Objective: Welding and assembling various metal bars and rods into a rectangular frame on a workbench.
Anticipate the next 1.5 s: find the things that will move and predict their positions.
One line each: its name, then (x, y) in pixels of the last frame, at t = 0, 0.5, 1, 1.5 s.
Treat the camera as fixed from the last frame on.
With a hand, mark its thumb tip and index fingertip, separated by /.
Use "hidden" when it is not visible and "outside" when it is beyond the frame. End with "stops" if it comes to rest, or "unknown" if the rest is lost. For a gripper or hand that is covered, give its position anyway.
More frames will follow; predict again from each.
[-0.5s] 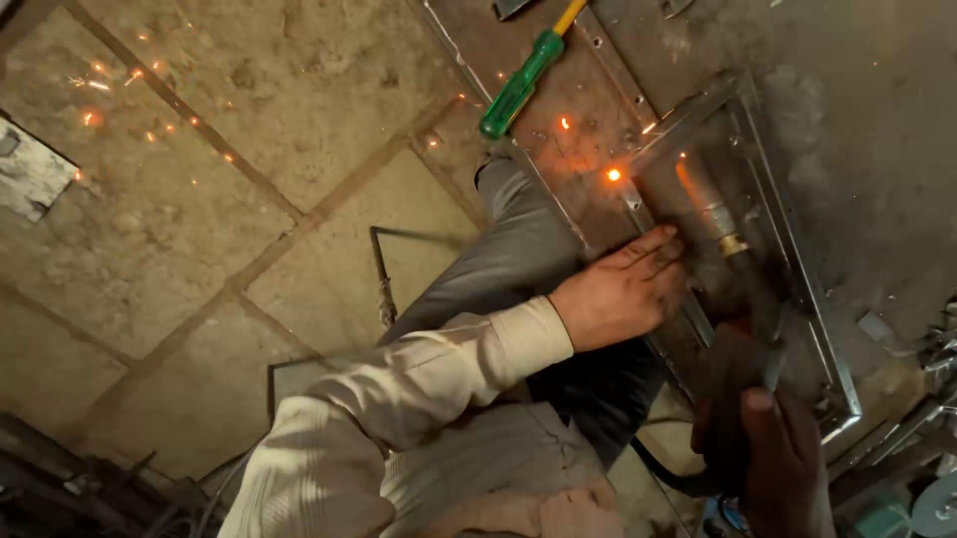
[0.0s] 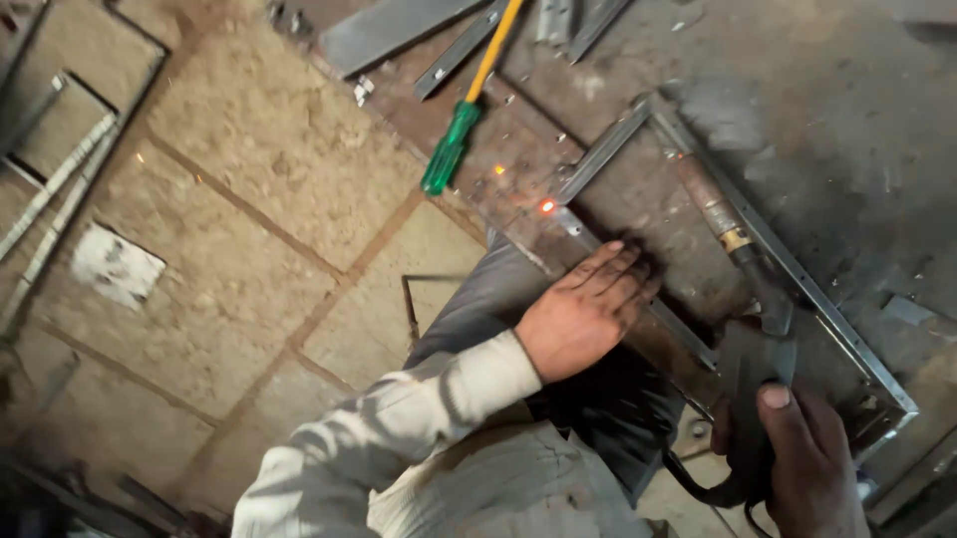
welding torch: (772, 317) (763, 330) (750, 338) (727, 300)
left hand: (629, 320)/(651, 280) (653, 174)/(653, 95) (640, 183)/(668, 124) (632, 180)/(590, 151)
right hand: (776, 383)/(733, 415) (768, 388)/(726, 386) (753, 402)/(719, 396) (721, 358)/(704, 351)

